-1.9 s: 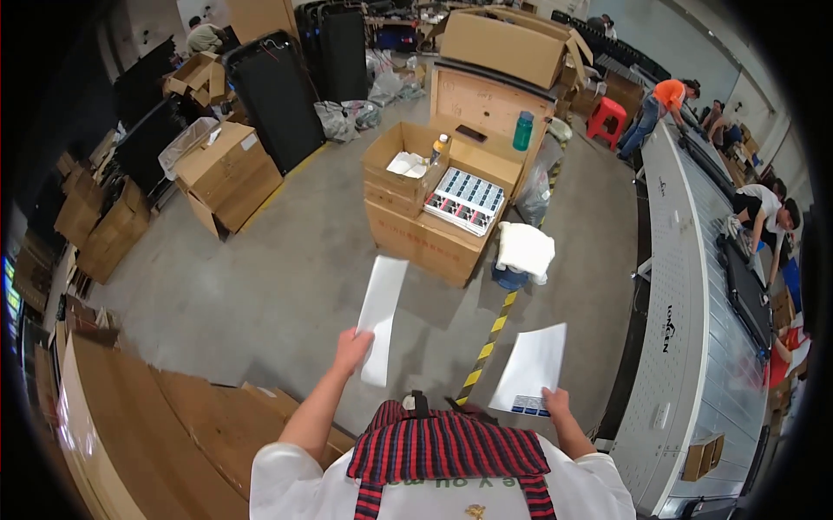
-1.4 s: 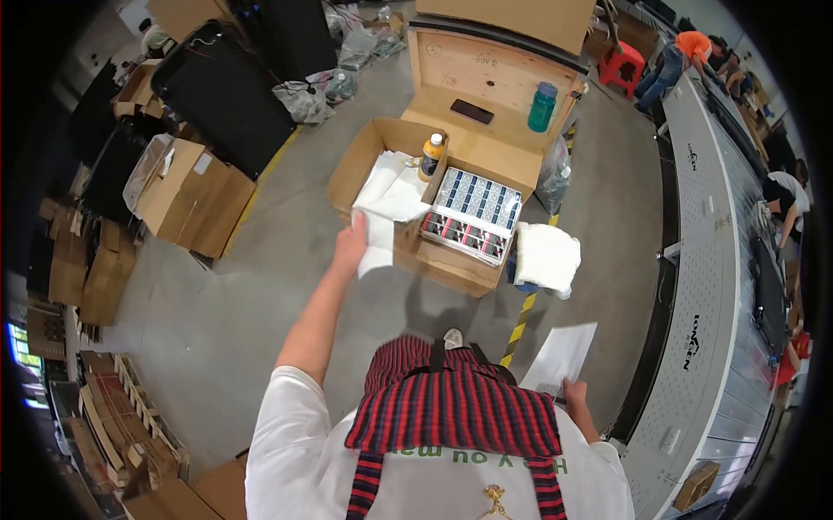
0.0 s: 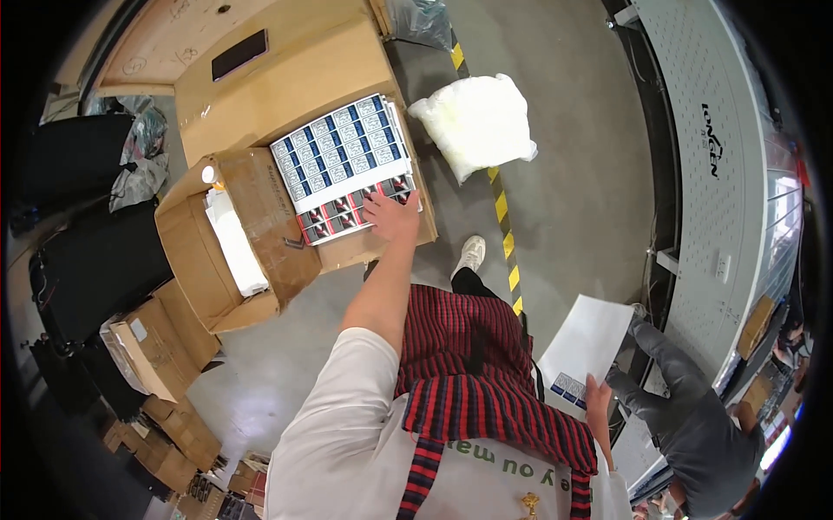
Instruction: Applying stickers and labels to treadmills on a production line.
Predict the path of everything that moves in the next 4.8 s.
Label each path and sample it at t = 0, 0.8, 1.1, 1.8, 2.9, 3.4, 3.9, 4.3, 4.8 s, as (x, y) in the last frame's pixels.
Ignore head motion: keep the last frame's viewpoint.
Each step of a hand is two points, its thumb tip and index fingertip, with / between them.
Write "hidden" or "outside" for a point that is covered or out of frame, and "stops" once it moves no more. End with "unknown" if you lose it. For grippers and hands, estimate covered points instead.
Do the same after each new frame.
large white sheet with blue QR labels: (584, 351) (588, 341) (580, 294) (623, 461) (596, 511) (614, 508) (635, 502) (646, 499) (663, 489)
strip of red and black warning stickers: (354, 212) (378, 203) (554, 223) (607, 491) outside outside (624, 514) (635, 511) (652, 502)
left hand: (415, 198)/(374, 195) (384, 197)/(378, 202) (521, 273)/(514, 268) (572, 476)/(582, 475) (597, 513)/(595, 509) (617, 508)/(616, 505) (639, 501)/(635, 498) (641, 503)/(643, 499) (662, 491)/(663, 488)
right hand: (591, 376)/(590, 373) (589, 368)/(586, 371) (570, 340)/(562, 341) (586, 474)/(587, 467) (576, 516)/(575, 514) (594, 517)/(595, 515) (614, 512)/(616, 510) (638, 504)/(638, 501) (653, 496)/(653, 495)

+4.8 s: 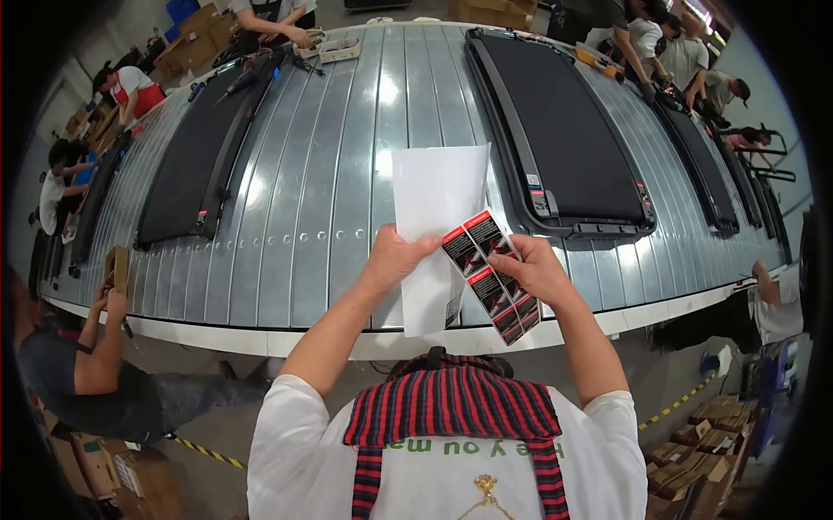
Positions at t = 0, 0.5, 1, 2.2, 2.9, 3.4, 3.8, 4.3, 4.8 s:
large white sheet with blue QR labels: (435, 227) (393, 217) (379, 220) (325, 223) (305, 227) (276, 243) (254, 296) (174, 351) (141, 310)
strip of red and black warning stickers: (492, 277) (456, 236) (409, 228) (363, 232) (323, 246) (310, 258) (312, 305) (187, 352) (154, 326)
single red and black warning sticker: hidden hidden hidden hidden (296, 273) (316, 272) (290, 223) (166, 289) (137, 266)
left hand: (435, 237)/(436, 227) (393, 227)/(395, 219) (385, 224)/(385, 218) (334, 232)/(331, 225) (305, 240)/(313, 233) (277, 256)/(278, 249) (259, 313)/(267, 295) (187, 359)/(191, 347) (147, 319)/(148, 311)
right hand: (493, 260)/(493, 260) (456, 217)/(455, 225) (408, 222)/(408, 212) (353, 229)/(349, 233) (328, 268)/(315, 260) (344, 260)/(330, 258) (307, 301)/(294, 239) (174, 342)/(171, 300) (144, 310)/(142, 277)

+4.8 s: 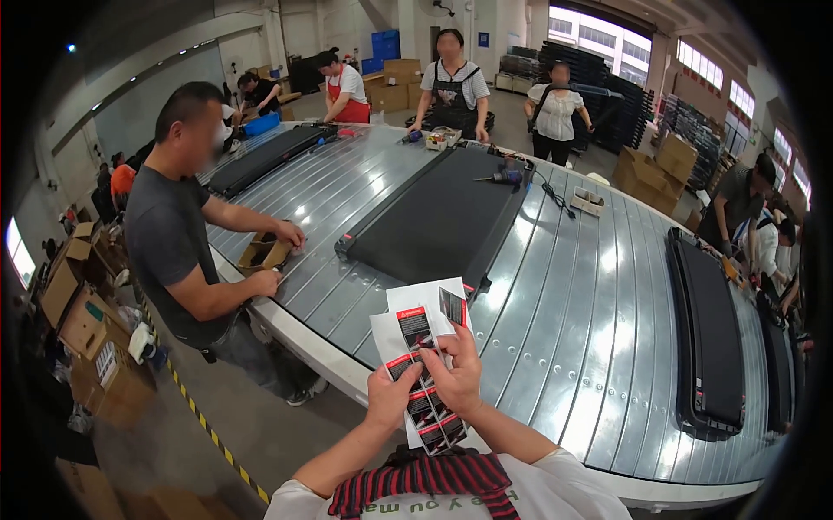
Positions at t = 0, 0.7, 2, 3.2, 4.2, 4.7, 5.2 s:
large white sheet with blue QR labels: (414, 351) (415, 275) (408, 302) (383, 302) (433, 338) (438, 306) (439, 313)
strip of red and black warning stickers: (427, 380) (385, 294) hidden hidden (398, 324) (397, 273) (406, 276)
single red and black warning sticker: (452, 307) (481, 243) (420, 283) (390, 271) (519, 300) (481, 284) (476, 287)
left hand: (418, 366)/(417, 357) (385, 293)/(392, 282) (406, 314)/(413, 312) (377, 317)/(389, 312) (399, 316)/(406, 314) (436, 292)/(437, 293) (444, 296)/(448, 295)
right hand: (426, 356)/(449, 322) (443, 278)/(472, 258) (412, 302)/(418, 276) (388, 300)/(391, 269) (516, 316)/(523, 311) (487, 286)/(487, 291) (481, 288)/(481, 293)

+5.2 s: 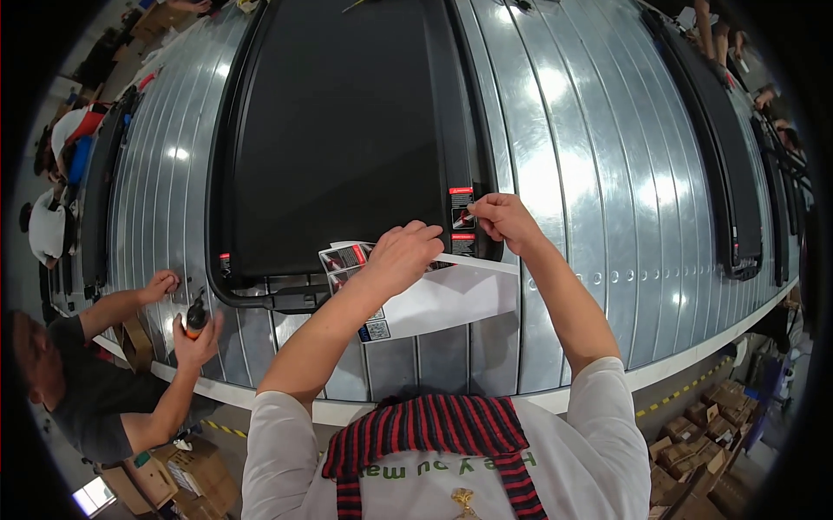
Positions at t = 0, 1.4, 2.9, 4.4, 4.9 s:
large white sheet with blue QR labels: (436, 296) (432, 300) (427, 302) (119, 332) (116, 313)
strip of red and black warning stickers: (346, 268) (349, 262) (361, 254) (175, 378) (163, 369)
left hand: (424, 260)/(429, 254) (427, 261)/(430, 253) (436, 261)/(439, 256) (175, 387)/(173, 358) (161, 372)/(156, 350)
right hand: (471, 207)/(476, 215) (472, 209)/(474, 214) (465, 218)/(488, 195) (163, 365)/(143, 360) (179, 371)/(171, 362)

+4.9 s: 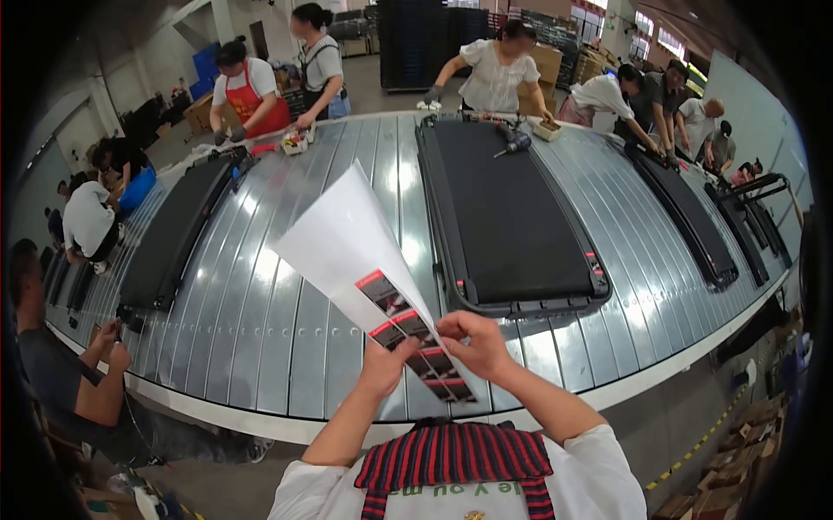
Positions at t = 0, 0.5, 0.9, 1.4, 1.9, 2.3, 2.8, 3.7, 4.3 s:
large white sheet with blue QR labels: (362, 266) (396, 271) (406, 261) (416, 283) (414, 279) (421, 281) (417, 274) (478, 241) (431, 213)
strip of red and black warning stickers: (415, 341) (448, 347) (440, 340) (433, 340) (425, 353) (424, 354) (420, 349) (436, 319) (413, 296)
left hand: (416, 340)/(411, 319) (446, 345)/(448, 324) (440, 333)/(441, 312) (436, 323)/(437, 317) (430, 334)/(431, 327) (431, 336)/(431, 330) (427, 334)/(429, 327) (432, 297)/(454, 286) (409, 301)/(419, 292)
right hand: (441, 341)/(439, 328) (468, 337)/(464, 336) (490, 313)/(487, 319) (431, 361)/(430, 350) (427, 351)/(423, 344) (428, 352)/(426, 342) (422, 351)/(420, 348) (483, 330)/(469, 328) (449, 319)/(435, 316)

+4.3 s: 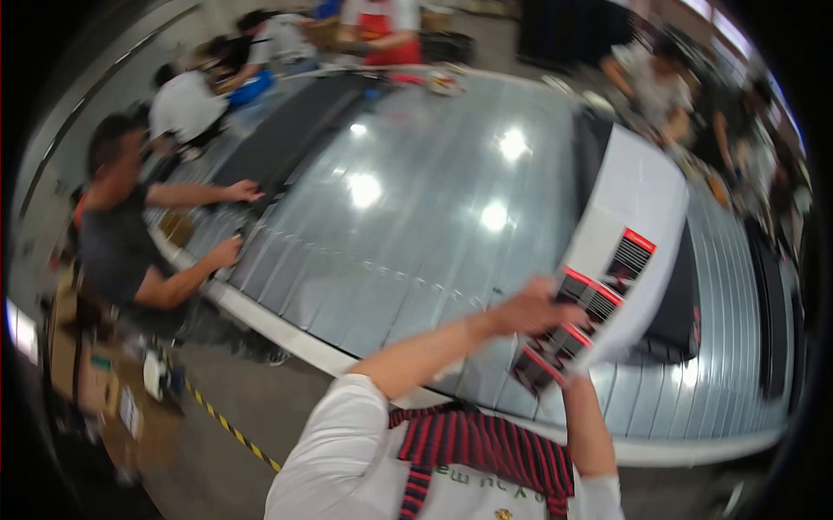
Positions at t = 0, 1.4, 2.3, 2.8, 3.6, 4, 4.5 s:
large white sheet with blue QR labels: (629, 247) (572, 357) (536, 356) (495, 378) (514, 405) (505, 414) (545, 427)
single blue and white QR label: hidden (677, 373) (656, 378) (652, 374) (651, 368) stops
left hand: (581, 319)/(585, 311) (575, 324)/(574, 325) (534, 328)/(539, 329) (465, 346)/(482, 343) (481, 396)/(498, 389) (468, 401)/(484, 393) (501, 425)/(516, 415)
right hand: (568, 330)/(557, 321) (670, 358)/(684, 373) (659, 386)/(657, 390) (650, 381)/(657, 378) (649, 379)/(650, 380) stops

